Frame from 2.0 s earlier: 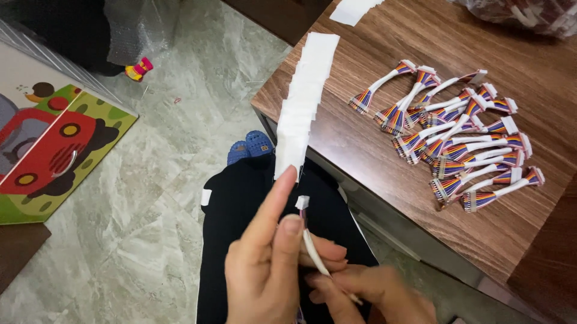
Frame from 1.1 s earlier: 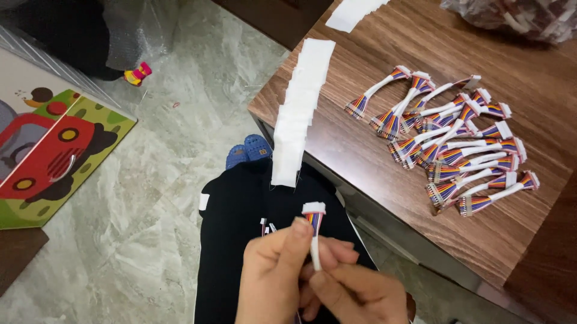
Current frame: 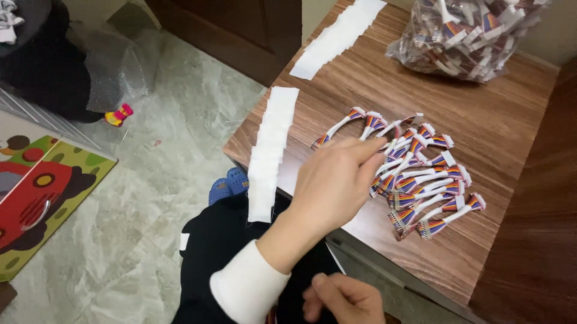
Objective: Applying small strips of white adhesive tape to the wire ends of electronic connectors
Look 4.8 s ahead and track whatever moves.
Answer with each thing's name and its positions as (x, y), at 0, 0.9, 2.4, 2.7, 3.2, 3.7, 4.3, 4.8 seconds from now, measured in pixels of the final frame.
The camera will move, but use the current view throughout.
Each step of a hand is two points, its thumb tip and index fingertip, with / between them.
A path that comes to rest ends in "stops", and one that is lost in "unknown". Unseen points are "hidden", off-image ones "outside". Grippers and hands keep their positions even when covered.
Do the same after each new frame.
multicolored wire connector cable: (386, 149) (370, 153) stops
multicolored wire connector cable: hidden (246, 322) (281, 292) (362, 210) (363, 231) (357, 235) (347, 231) (342, 226)
left hand: (378, 158)/(381, 146) (237, 292)/(236, 268) (266, 297)/(265, 288) (235, 163)/(239, 157) (255, 132)/(256, 132) (258, 133)/(255, 138) (282, 127)/(278, 131) (278, 131)/(275, 134)
right hand: (321, 279)/(310, 298) outside (307, 307)/(301, 319) (364, 225)/(353, 221) (365, 236)/(354, 220) (361, 236)/(349, 234) (350, 234)/(340, 232) (346, 228)/(338, 227)

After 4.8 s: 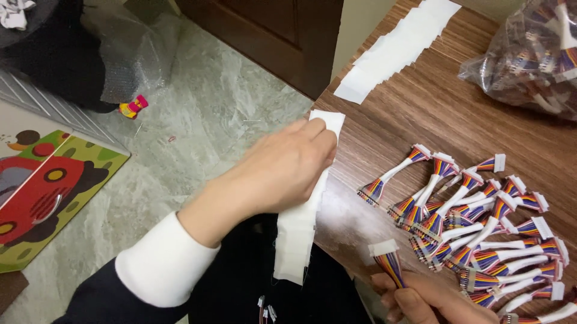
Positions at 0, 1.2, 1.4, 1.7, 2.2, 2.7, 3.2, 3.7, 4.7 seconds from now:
multicolored wire connector cable: (398, 281) (375, 239) (336, 216) (335, 206) (337, 207) (360, 198) (360, 198) (361, 200) (350, 211)
small white tape strip: hidden (301, 206) (300, 213) (301, 208) (308, 185) (312, 176) (304, 184) (301, 176) (283, 106)
left hand: (324, 158)/(318, 160) (283, 226)/(285, 218) (278, 237)/(285, 228) (279, 242)/(286, 226) (255, 223)/(234, 160) (314, 212)/(307, 205) (293, 189)/(291, 188) (303, 195)/(296, 202) (265, 128)/(263, 122)
right hand: (404, 286)/(390, 279) (376, 258)/(355, 250) (343, 219)/(324, 229) (341, 209)/(325, 218) (348, 206)/(326, 213) (366, 206)/(344, 203) (366, 204)/(353, 214) (366, 207)/(350, 216) (351, 222)/(338, 228)

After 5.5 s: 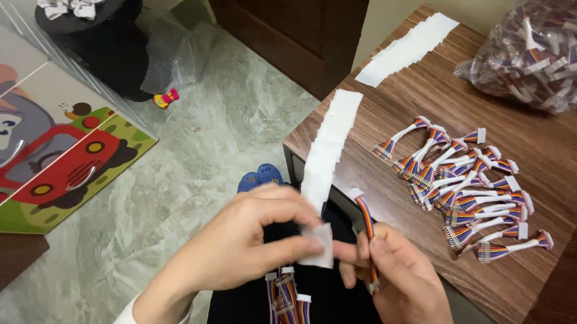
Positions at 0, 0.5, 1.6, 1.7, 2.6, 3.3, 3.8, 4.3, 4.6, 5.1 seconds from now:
multicolored wire connector cable: (371, 236) (374, 242) (336, 258) (336, 259) (335, 260) (324, 290) (348, 301) (337, 308) (336, 310) (342, 307)
small white tape strip: (317, 247) (329, 257) (328, 272) (327, 273) (334, 260) (327, 285) (347, 306) (340, 309) stops
left hand: (313, 245)/(311, 227) (330, 259)/(328, 250) (339, 271)/(319, 283) (339, 269)/(318, 284) (308, 235)/(326, 222) (317, 301)/(319, 303) (325, 314)/(341, 310) outside/(330, 320) (330, 308)/(325, 310) (333, 303)/(327, 310)
right hand: (381, 245)/(363, 251) (379, 255)/(358, 253) (339, 285)/(328, 265) (339, 286)/(327, 268) (351, 285)/(351, 273) (345, 310)/(346, 310) (346, 313)/(338, 290) (356, 313)/(357, 314) (353, 316)/(350, 313) (355, 323)/(357, 320)

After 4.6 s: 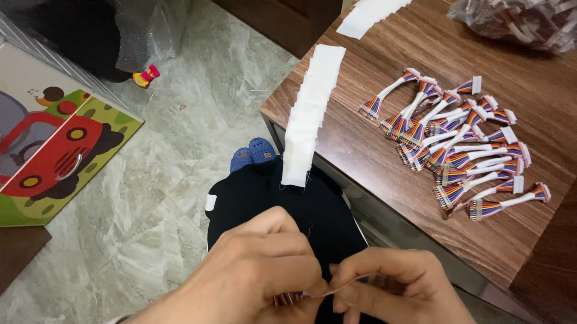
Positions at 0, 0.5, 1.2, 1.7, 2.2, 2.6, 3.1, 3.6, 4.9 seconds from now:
multicolored wire connector cable: (323, 293) (326, 291) (328, 288) (332, 286) (324, 290) (329, 288) (327, 288) (327, 290) (326, 266)
small white tape strip: (328, 292) (326, 291) (328, 288) (332, 286) (324, 290) (325, 290) (326, 290) (327, 290) (326, 266)
left hand: (312, 295)/(304, 301) (315, 290)/(306, 299) (316, 294)/(317, 294) (314, 282)/(309, 293) (309, 289)/(312, 294) (326, 284)/(319, 280) (315, 287)/(313, 283) (324, 291)/(312, 291) (325, 282)/(326, 273)
right hand: (344, 295)/(341, 292) (344, 305)/(345, 302) (347, 300)/(342, 296) (344, 296)/(340, 290) (336, 294)/(333, 282) (354, 302)/(337, 298) (330, 297)/(331, 285) (335, 282)/(331, 279) (328, 294)/(316, 294)

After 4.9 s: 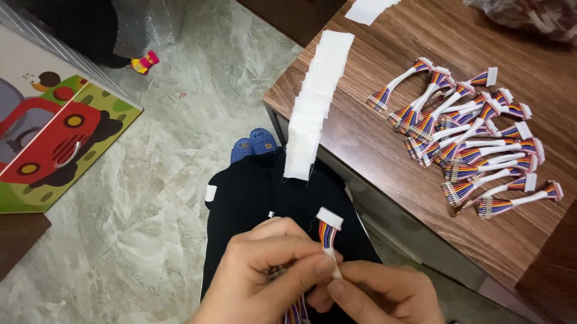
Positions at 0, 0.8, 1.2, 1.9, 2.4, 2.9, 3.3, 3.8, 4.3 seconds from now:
multicolored wire connector cable: (332, 261) (326, 242) (329, 237) (372, 251) (396, 240) (378, 135) (374, 107) stops
multicolored wire connector cable: (470, 132) (470, 132) (470, 132) (470, 132) (470, 132) (470, 132) (470, 132) (478, 120) (472, 184)
small white tape strip: (332, 261) (327, 236) (329, 237) (371, 253) (396, 240) (378, 135) (374, 107) stops
left hand: (333, 278)/(333, 269) (336, 240)/(334, 252) (331, 250)/(340, 241) (353, 289)/(359, 293) (386, 282)/(383, 284) (375, 193)/(378, 193) (363, 114)/(339, 123) (479, 131)/(466, 124) (465, 182)/(467, 187)
right hand: (334, 289)/(321, 289) (327, 276)/(320, 259) (329, 274)/(320, 255) (383, 237)/(363, 246) (422, 230)/(379, 229) (441, 202)/(405, 186) (473, 206)/(425, 215) (467, 211)/(448, 185) (541, 184)/(500, 159)

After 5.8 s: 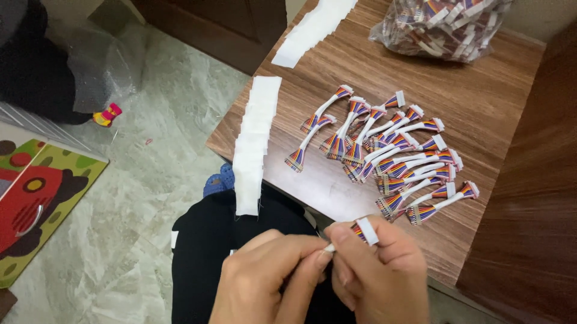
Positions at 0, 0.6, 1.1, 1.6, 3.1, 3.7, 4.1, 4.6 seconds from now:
multicolored wire connector cable: (307, 140) (307, 140) (307, 140) (307, 140) (307, 140) (336, 222) (344, 242) (382, 217)
multicolored wire connector cable: (331, 248) (316, 256) (324, 269) (323, 253) (358, 239) (356, 237) (372, 246) (400, 233)
small white tape strip: (307, 140) (307, 140) (307, 140) (307, 140) (307, 140) (336, 222) (344, 242) (380, 222)
left hand: (323, 260)/(329, 256) (309, 273)/(321, 271) (325, 293)/(328, 285) (319, 280)/(323, 274) (313, 174)/(301, 165) (333, 252)/(339, 233) (340, 273)/(338, 262) (333, 217)/(331, 226)
right hand: (342, 233)/(329, 235) (325, 256)/(313, 247) (336, 228)/(318, 263) (327, 263)/(310, 278) (372, 226)/(365, 219) (356, 206)/(330, 208) (344, 247)/(339, 246) (390, 206)/(378, 219)

